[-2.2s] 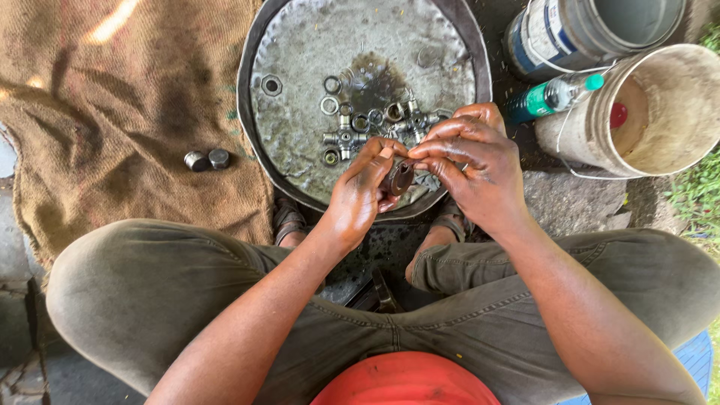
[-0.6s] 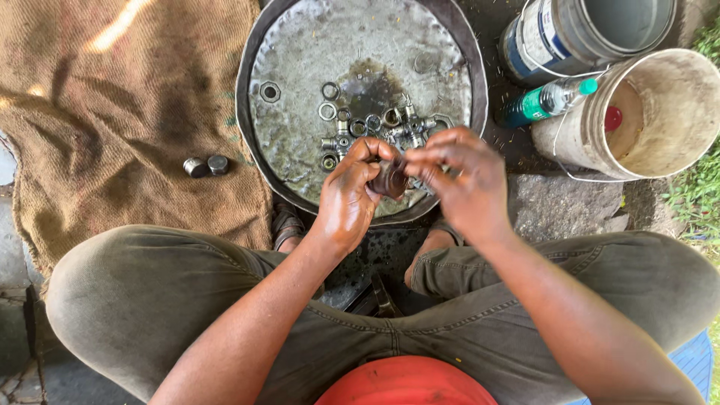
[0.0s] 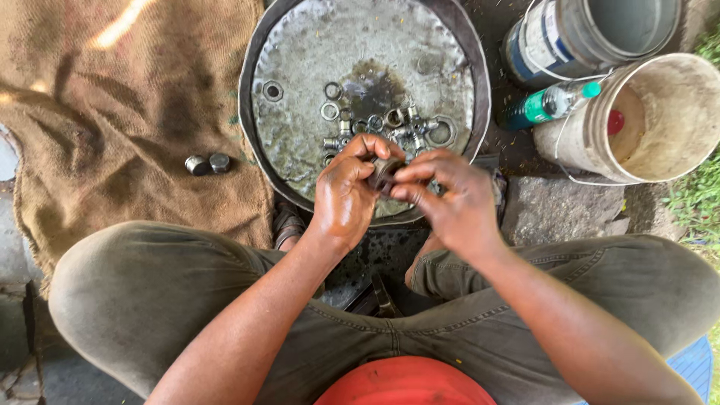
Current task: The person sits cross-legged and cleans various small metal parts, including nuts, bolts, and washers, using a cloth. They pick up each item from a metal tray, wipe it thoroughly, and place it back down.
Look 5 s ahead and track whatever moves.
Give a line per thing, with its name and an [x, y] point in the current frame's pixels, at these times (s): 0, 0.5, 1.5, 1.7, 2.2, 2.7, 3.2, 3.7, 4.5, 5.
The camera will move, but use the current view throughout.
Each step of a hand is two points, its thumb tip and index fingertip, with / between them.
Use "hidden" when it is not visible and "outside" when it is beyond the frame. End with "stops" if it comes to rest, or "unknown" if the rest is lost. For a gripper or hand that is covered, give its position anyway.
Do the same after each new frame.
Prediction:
left hand: [364, 170]/[379, 156] [361, 166]/[376, 153] [367, 168]/[382, 157] [365, 166]/[380, 155] [366, 162]/[382, 155] [370, 171]/[387, 161] [368, 169]/[380, 152] [379, 150]/[399, 155] [366, 141]/[396, 168] [367, 144]/[392, 171]

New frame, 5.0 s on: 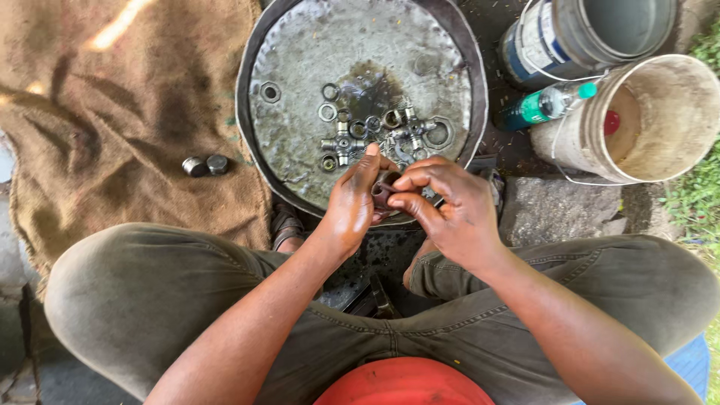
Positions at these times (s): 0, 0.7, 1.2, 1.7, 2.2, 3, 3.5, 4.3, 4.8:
metal bearing cup: [385, 188] [385, 181] [389, 182] [388, 182] [389, 182] [390, 181] [389, 178] [374, 180] [357, 159]
reddish-brown sandpaper roll: [385, 194] [395, 186] [399, 189] [395, 187] [395, 188] [390, 189] [395, 182] [431, 155] [401, 169]
left hand: [369, 146]/[393, 173] [368, 148]/[392, 164] [373, 148]/[394, 165] [377, 151]/[393, 164] [377, 159]/[394, 163] [378, 161]/[393, 159] [376, 159]/[393, 156] [360, 143]/[381, 163] [337, 124]/[357, 140]
right hand: [395, 200]/[405, 186] [400, 192]/[411, 180] [402, 191]/[412, 183] [403, 192]/[410, 182] [402, 190]/[410, 180] [400, 194]/[409, 181] [404, 188]/[412, 176] [435, 139]/[427, 138] [421, 168]/[425, 159]

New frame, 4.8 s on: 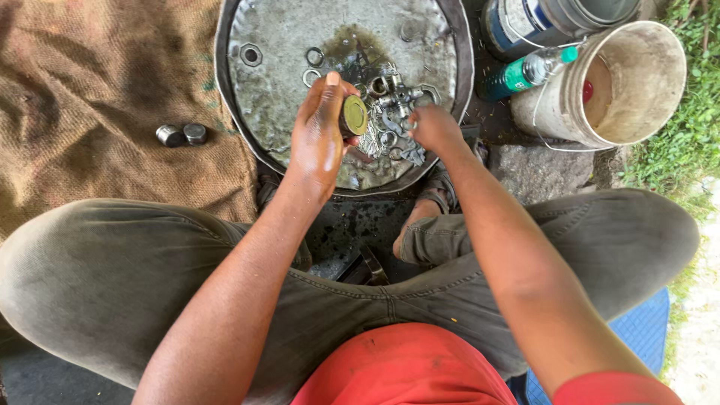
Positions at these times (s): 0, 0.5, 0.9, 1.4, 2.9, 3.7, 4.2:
metal bearing cup: [352, 116] [345, 100] [340, 93] [337, 94] [384, 117] [396, 124] [400, 124]
reddish-brown sandpaper roll: [390, 136] [371, 147] stops
small grey cloth: [405, 133] [392, 107] [371, 51] [365, 49] [393, 109] [429, 123] [444, 97]
left hand: [331, 75]/[351, 96] [322, 62]/[346, 80] [314, 61]/[340, 79] [313, 71]/[336, 81] [377, 88]/[395, 94] [382, 92]/[400, 100] [400, 99]/[407, 92]
right hand: [411, 134]/[415, 124] [402, 116]/[399, 121] [384, 44]/[384, 38] [363, 57]/[369, 35] [400, 139]/[396, 117] [439, 126]/[434, 114] [440, 111]/[452, 88]

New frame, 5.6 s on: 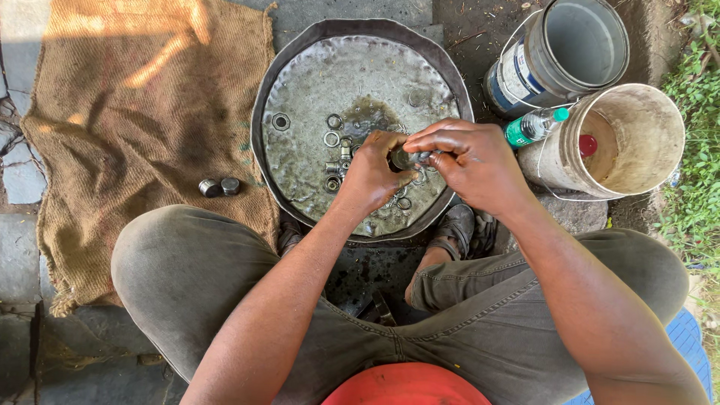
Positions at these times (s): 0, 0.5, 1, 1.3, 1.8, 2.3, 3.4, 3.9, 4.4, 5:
metal bearing cup: [401, 158] [403, 156] [402, 159] [395, 157] [392, 155] [389, 146] [470, 85] [420, 117] [410, 136] [398, 131]
small grey cloth: [423, 155] [439, 145] [433, 125] [404, 151] [405, 146] [417, 165] [402, 186] stops
left hand: [415, 177]/[408, 143] [405, 137]/[406, 146] [403, 134]/[403, 153] [386, 121]/[401, 153] [389, 125]/[400, 134] [405, 153]/[391, 125] [326, 99]/[387, 86] [407, 115]/[410, 104] [394, 137]/[393, 122] [416, 149]/[405, 119]
right hand: [432, 159]/[410, 147] [428, 154]/[419, 137] [422, 136]/[414, 118] [409, 149]/[392, 140] [405, 158]/[401, 143] [417, 177]/[417, 162] [445, 124]/[443, 92] [411, 152]/[414, 113] [396, 167]/[402, 131] [417, 141]/[414, 114]

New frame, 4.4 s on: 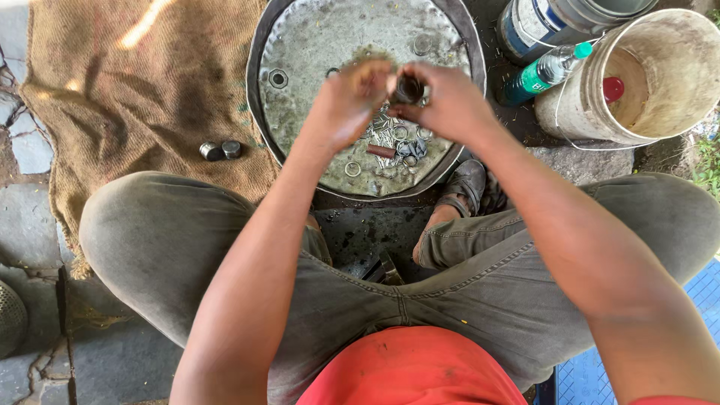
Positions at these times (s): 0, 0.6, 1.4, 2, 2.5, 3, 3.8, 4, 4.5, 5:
metal bearing cup: [408, 89] [394, 83] [92, 79] [168, 174] [166, 145] stops
metal bearing cup: [322, 142] [322, 142] [322, 142] [322, 142] [322, 142] [322, 142] [320, 98] [319, 89] [318, 66] [315, 58]
left hand: [388, 88]/[387, 73] [411, 101]/[399, 67] [70, 69]/[111, 90] [171, 173]/[158, 176] [72, 100]/[78, 90] outside [307, 33]/[303, 30] [304, 42]/[302, 37] [327, 69]/[310, 51] [328, 71]/[311, 43]
right hand: [391, 123]/[398, 83] [414, 93]/[410, 61] [452, 77]/[455, 54] [441, 87]/[440, 69] [425, 82]/[428, 61] [405, 101]/[411, 86] [344, 151]/[345, 143] [337, 162]/[340, 160] [338, 67]/[335, 81] [403, 147]/[402, 142]

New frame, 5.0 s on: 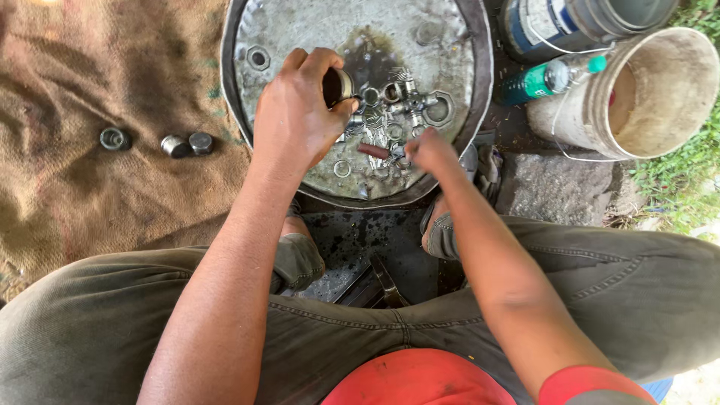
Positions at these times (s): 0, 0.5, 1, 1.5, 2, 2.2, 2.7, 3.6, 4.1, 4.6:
metal bearing cup: [338, 87] [321, 81] [322, 76] [324, 85] [329, 91] [324, 87] [324, 107] [402, 187] [405, 182] [412, 179]
small grey cloth: [403, 152] [391, 89] [349, 93] [351, 87] [347, 82] [350, 80] [399, 81] [449, 170] [427, 168] [435, 164]
left hand: [354, 106]/[334, 67] [344, 110]/[323, 78] [341, 109]/[320, 75] [340, 115]/[320, 80] [344, 120]/[324, 86] [342, 115]/[323, 85] [325, 88]/[327, 104] [379, 138]/[395, 181] [394, 149]/[400, 169] [396, 150]/[389, 159]
right hand: [410, 153]/[409, 145] [392, 83]/[394, 77] [372, 95]/[359, 78] [372, 95]/[357, 84] [365, 93]/[350, 82] [369, 101]/[352, 91] [402, 88]/[401, 73] [430, 181]/[427, 165] [413, 174]/[419, 158] [421, 168]/[423, 160]

